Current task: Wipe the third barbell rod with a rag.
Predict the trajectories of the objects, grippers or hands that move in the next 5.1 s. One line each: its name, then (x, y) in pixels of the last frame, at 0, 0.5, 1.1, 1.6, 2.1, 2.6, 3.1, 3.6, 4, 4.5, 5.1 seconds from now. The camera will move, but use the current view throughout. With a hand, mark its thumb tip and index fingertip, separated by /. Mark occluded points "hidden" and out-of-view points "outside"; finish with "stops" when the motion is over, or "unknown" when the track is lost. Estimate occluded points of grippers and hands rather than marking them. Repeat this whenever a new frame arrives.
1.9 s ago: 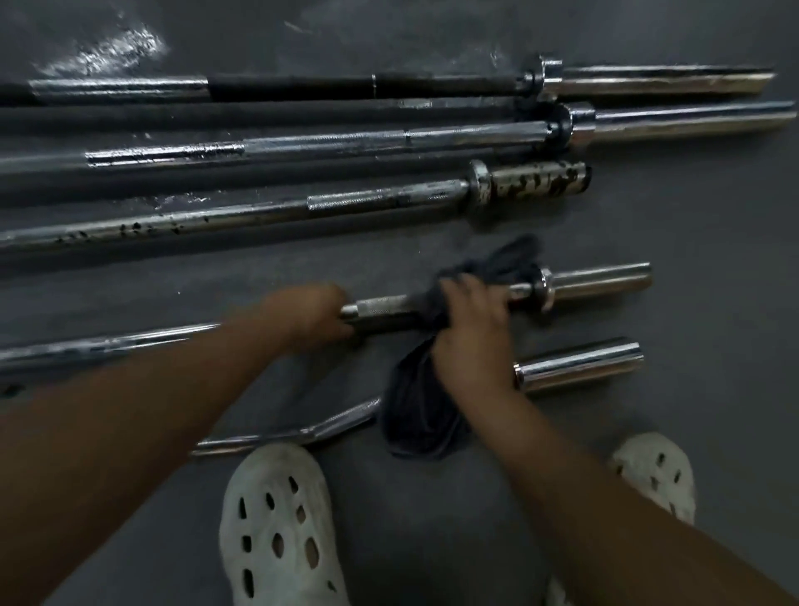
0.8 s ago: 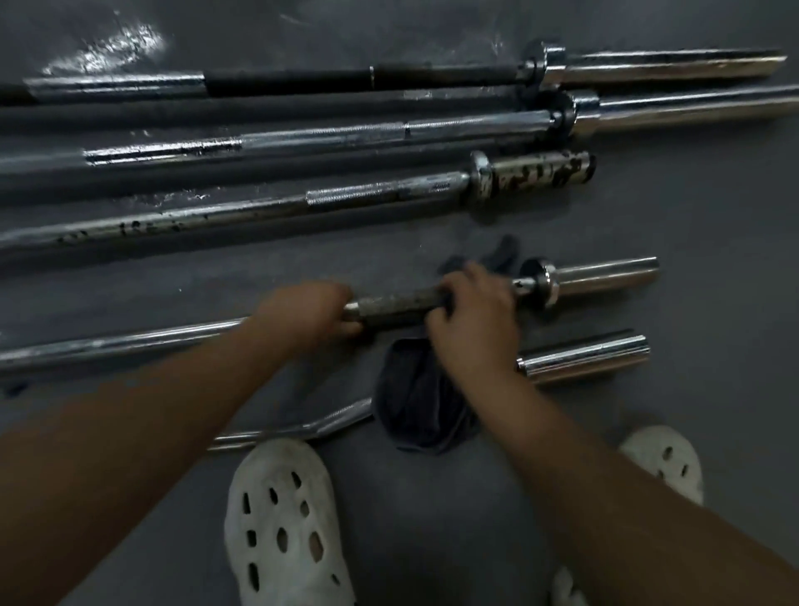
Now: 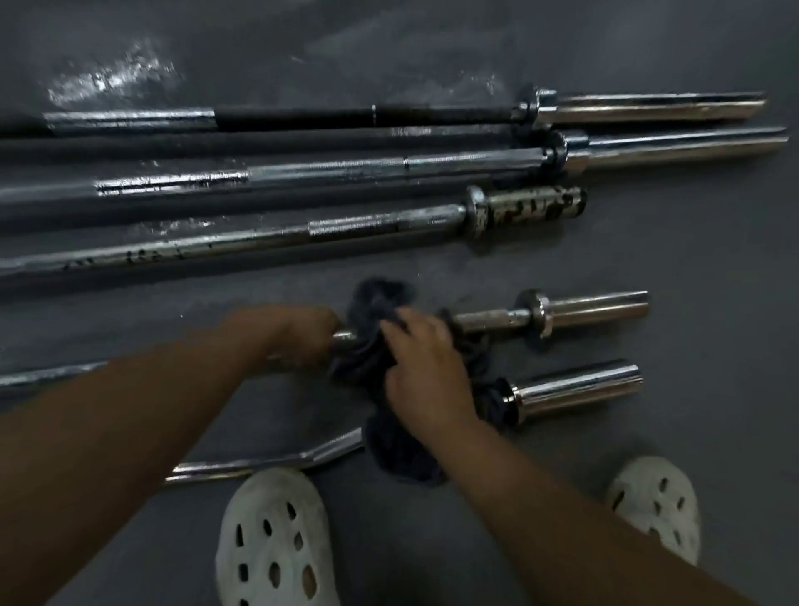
dark grey-blue rag: (399, 375) (416, 373) (401, 438) outside (365, 447) (317, 408) (319, 413) (350, 396) (344, 404) (345, 407) (366, 411)
short straight chrome barbell: (175, 360) (161, 356) (206, 371) outside (196, 367) (196, 353) (196, 354) (193, 361) (192, 358) (184, 356) (200, 359)
left hand: (332, 361)/(323, 354) (337, 348)/(330, 337) (294, 396)/(304, 330) outside/(9, 443) (165, 406)/(182, 344) (204, 369)/(200, 362) (205, 368)/(189, 351) (210, 388)/(189, 369) (208, 381)/(193, 373) (216, 366)/(209, 355) (222, 371)/(198, 357)
right hand: (404, 373)/(389, 332) (358, 359)/(381, 313) (394, 394)/(397, 372) (407, 596)/(402, 524) (398, 375)/(382, 331) (214, 394)/(204, 363) (326, 361)/(312, 318) (278, 379)/(279, 329) (232, 379)/(246, 330) (260, 364)/(245, 331) (310, 356)/(304, 326)

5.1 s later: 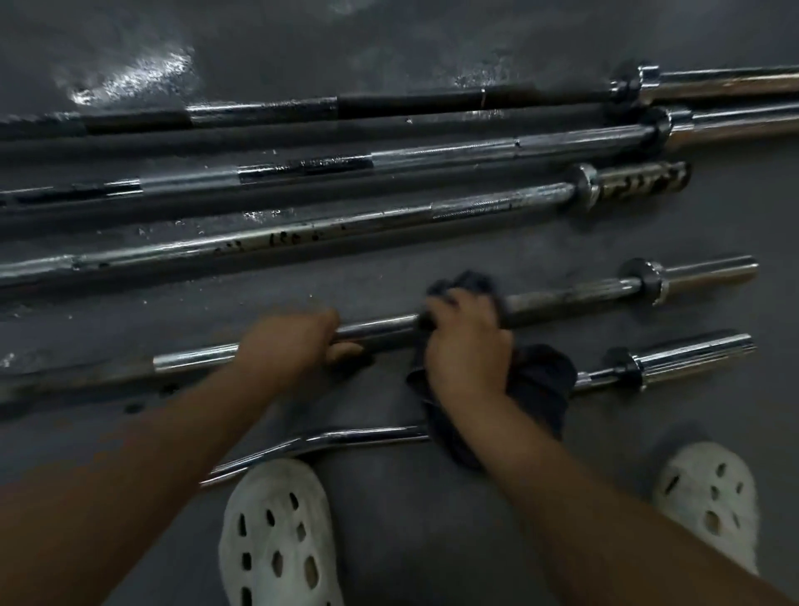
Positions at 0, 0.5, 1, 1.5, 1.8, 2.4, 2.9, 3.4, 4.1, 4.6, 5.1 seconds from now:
dark grey-blue rag: (499, 381) (487, 375) (467, 385) (467, 382) (463, 382) (484, 379) (468, 378) (471, 379) (468, 380) (496, 375) (492, 374)
left hand: (357, 346)/(328, 335) (358, 352)/(343, 343) (347, 341)/(328, 323) (346, 353)/(328, 335) (343, 353)/(327, 332) (358, 365)/(330, 358) (344, 346)/(335, 330) (330, 351)/(325, 335) (333, 346)/(329, 334) (347, 353)/(343, 334) (354, 361)/(341, 349)
right hand: (440, 331)/(428, 303) (390, 359)/(362, 320) (462, 332)/(440, 295) (476, 343)/(460, 300) (478, 328)/(463, 293) (397, 371)/(372, 331) (456, 345)/(429, 301) (481, 324)/(477, 306) (480, 328)/(466, 296) (407, 356)/(394, 317) (416, 355)/(393, 317)

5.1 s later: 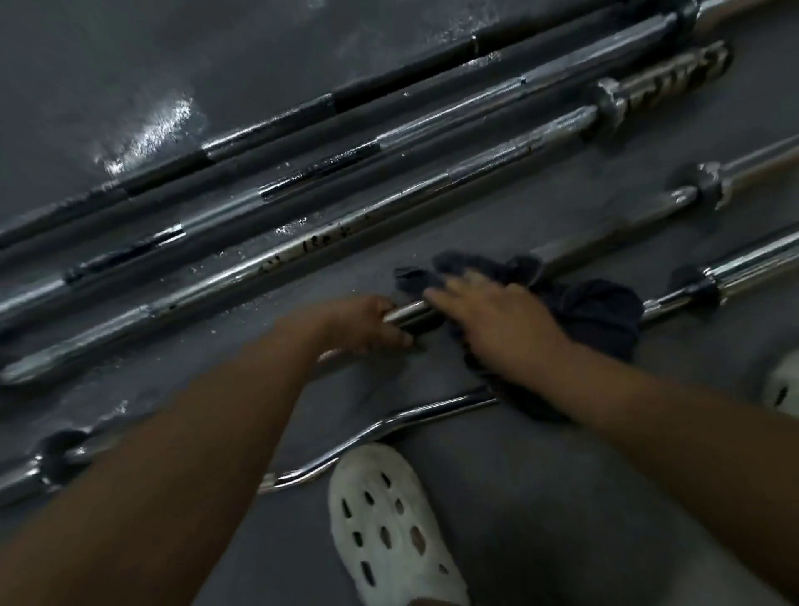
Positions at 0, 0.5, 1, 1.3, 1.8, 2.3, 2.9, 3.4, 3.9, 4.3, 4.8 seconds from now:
dark grey-blue rag: (549, 322) (536, 346) (560, 319) (558, 328) (556, 325) (541, 338) (569, 375) outside (350, 505) (378, 404) (362, 406)
short straight chrome barbell: (393, 316) (396, 305) (393, 313) (402, 307) (390, 327) (403, 312) (371, 322) (371, 322) (396, 317) (407, 316) (399, 325)
left hand: (409, 341)/(394, 333) (408, 307)/(390, 316) (409, 322)/(382, 314) (408, 301)/(385, 311) (403, 292)/(390, 317) (397, 289)/(383, 315) (343, 350)/(329, 324) outside/(89, 530) (174, 446)/(171, 393) (245, 397)/(231, 387) (239, 406)/(223, 409)
right hand: (467, 321)/(436, 290) (505, 284)/(477, 253) (462, 314)/(446, 275) (490, 295)/(472, 259) (454, 325)/(426, 298) (505, 294)/(479, 263) (459, 385)/(423, 347) outside/(325, 554) (348, 437)/(320, 379) (300, 398)/(288, 344) (286, 409)/(259, 372)

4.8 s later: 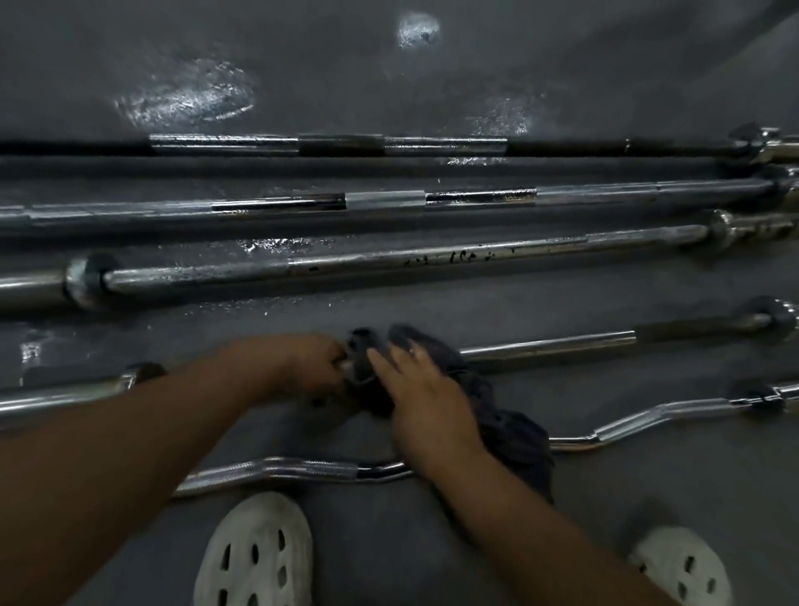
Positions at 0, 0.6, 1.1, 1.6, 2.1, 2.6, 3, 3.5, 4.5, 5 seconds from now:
dark grey-blue rag: (481, 419) (470, 434) (483, 424) (457, 441) (472, 438) (483, 422) (477, 416) (462, 436) (485, 421) (476, 415)
left hand: (346, 383)/(335, 382) (347, 383)/(339, 372) (352, 399)/(342, 383) (352, 392)/(344, 378) (350, 383)/(333, 370) (346, 389)/(339, 374) (355, 395)/(340, 388) (371, 357)/(345, 363) (358, 376)/(338, 363) (341, 381)/(335, 367)
right hand: (400, 400)/(375, 356) (495, 345)/(491, 337) (419, 378)/(406, 357) (437, 379)/(411, 344) (488, 377)/(479, 337) (415, 393)/(398, 349) (393, 397)/(370, 352) (439, 384)/(409, 336) (401, 392)/(378, 344) (405, 403)/(369, 357)

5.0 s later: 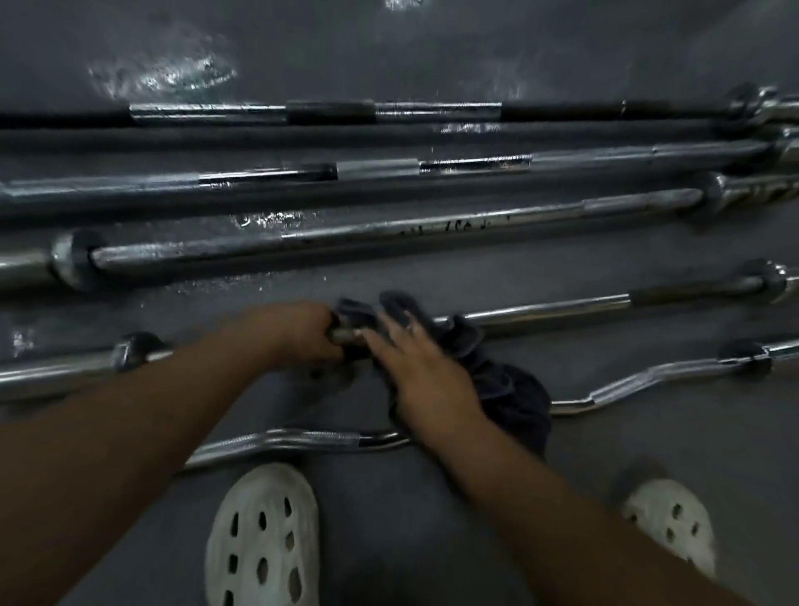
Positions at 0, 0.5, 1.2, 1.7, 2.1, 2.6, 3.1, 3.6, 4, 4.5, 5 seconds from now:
dark grey-blue rag: (474, 381) (469, 400) (470, 399) (471, 395) (465, 394) (487, 391) (470, 405) (472, 398) (470, 399) (481, 389) (473, 400)
left hand: (339, 353)/(333, 340) (343, 349)/(329, 330) (357, 347)/(339, 340) (346, 353)/(330, 336) (350, 359)/(331, 339) (368, 366)/(334, 364) (364, 363)/(335, 351) (346, 359)/(333, 338) (353, 352)/(333, 339) (345, 369)/(341, 359) (360, 355)/(343, 357)
right hand: (404, 372)/(367, 328) (483, 341)/(481, 306) (476, 345)/(455, 302) (484, 346)/(472, 304) (483, 346)/(472, 303) (419, 357)/(400, 321) (461, 356)/(436, 315) (485, 346)/(470, 307) (461, 351)/(446, 310) (413, 361)/(390, 321) (458, 356)/(437, 312)

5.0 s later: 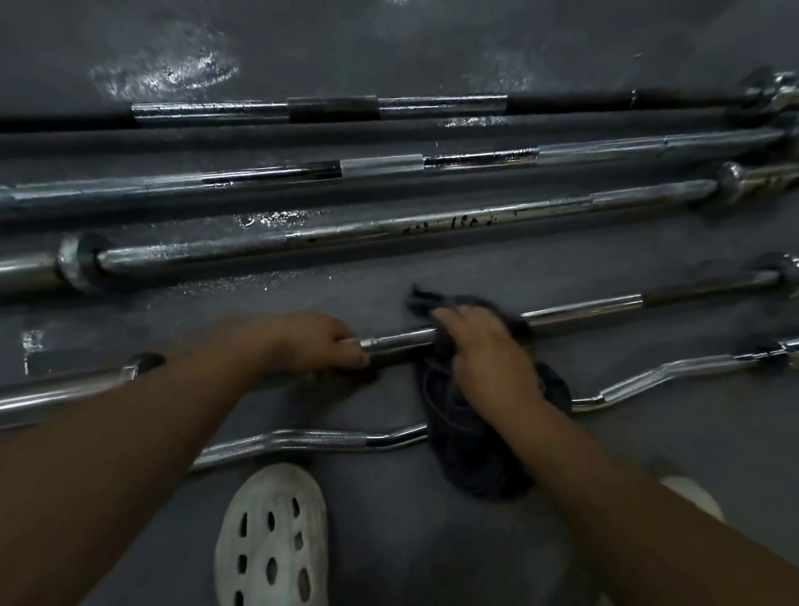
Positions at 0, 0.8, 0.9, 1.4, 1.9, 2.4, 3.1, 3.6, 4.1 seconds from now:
dark grey-blue rag: (481, 400) (482, 530) (468, 591) outside (336, 458) (314, 451) (292, 426) (263, 430) (258, 420)
short straight chrome barbell: (502, 324) (517, 334) (517, 334) (517, 334) (507, 315) (498, 312) (507, 310) (505, 319) (511, 314)
left hand: (366, 355)/(349, 357) (206, 474)/(204, 401) (149, 525)/(145, 435) (45, 529)/(59, 439) (158, 426)/(149, 352) (169, 404)/(148, 329) (139, 385)/(141, 304) (137, 400)/(124, 303) (141, 402)/(113, 302)
right hand: (465, 356)/(443, 311) (403, 486)/(384, 413) (370, 539)/(350, 454) (306, 549)/(272, 452) (345, 368)/(344, 318) (293, 379)/(289, 326) (200, 386)/(192, 343) (169, 375)/(166, 336) (157, 414)/(140, 350)

